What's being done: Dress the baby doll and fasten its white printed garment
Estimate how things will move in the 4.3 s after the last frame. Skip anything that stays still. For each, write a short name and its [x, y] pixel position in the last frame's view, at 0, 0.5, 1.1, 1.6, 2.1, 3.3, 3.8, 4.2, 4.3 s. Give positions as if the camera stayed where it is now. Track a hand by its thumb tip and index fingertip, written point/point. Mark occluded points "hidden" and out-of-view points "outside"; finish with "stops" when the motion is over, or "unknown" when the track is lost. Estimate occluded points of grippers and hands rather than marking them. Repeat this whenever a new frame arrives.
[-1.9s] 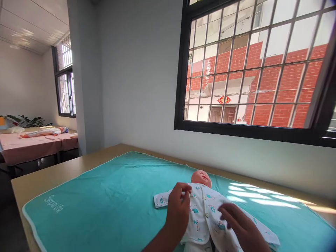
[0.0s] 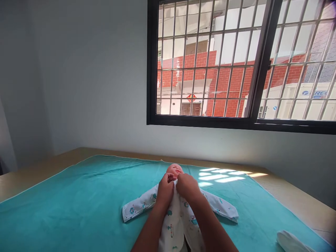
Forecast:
left hand: [173, 184]/[175, 178] [176, 181]/[181, 183] [174, 184]/[180, 184] [174, 184]/[179, 183] [174, 182]/[177, 185] [181, 201]/[182, 193] [178, 201]/[183, 197] [181, 200]/[180, 201] [181, 201]/[180, 203]
right hand: [180, 184]/[177, 186] [179, 182]/[178, 188] [178, 183]/[178, 188] [178, 182]/[178, 187] [180, 182]/[180, 186] [181, 198]/[185, 207] [184, 196]/[187, 203] [185, 196]/[187, 202] [188, 198]/[190, 204]

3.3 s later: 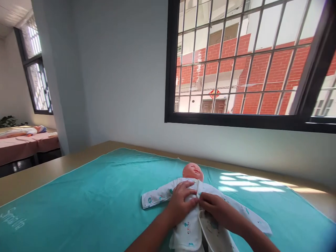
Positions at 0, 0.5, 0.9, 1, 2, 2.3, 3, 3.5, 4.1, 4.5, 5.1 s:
white printed baby jacket: [198, 210] [199, 216] [198, 215] [200, 217] [200, 214] [200, 215] [200, 216] [199, 216] [199, 214] [220, 214] [213, 217]
left hand: [198, 201]/[199, 194] [195, 201]/[200, 198] [198, 200]/[197, 201] [198, 202]/[198, 203] [202, 228]/[200, 216] [203, 226]/[201, 218] [201, 221]/[204, 222] [200, 219]/[206, 219] [200, 217]/[196, 215] [180, 195]/[175, 198] [167, 181]/[167, 187]
right hand: [198, 199]/[203, 208] [201, 197]/[205, 205] [203, 198]/[205, 204] [206, 200]/[209, 207] [209, 229]/[216, 238] [206, 223]/[208, 227] [205, 215]/[204, 218] [199, 205]/[199, 214] [207, 202]/[211, 209] [269, 224]/[275, 227] [197, 210]/[191, 194]

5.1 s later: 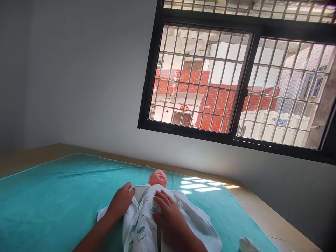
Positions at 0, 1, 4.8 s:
white printed baby jacket: [171, 218] [161, 218] [170, 218]
left hand: [132, 188]/[131, 196] [137, 199]/[141, 190] [112, 189]/[113, 189]
right hand: [157, 213]/[153, 199] [174, 202]/[172, 195] [132, 200]/[130, 193]

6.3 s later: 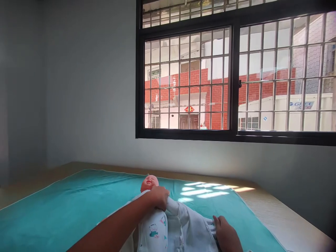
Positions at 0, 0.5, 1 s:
baby doll: [152, 215] [131, 218] [148, 222]
white printed baby jacket: [181, 228] [166, 232] [177, 240]
left hand: [164, 212]/[168, 203] [143, 197]/[148, 193] [166, 213]/[172, 203]

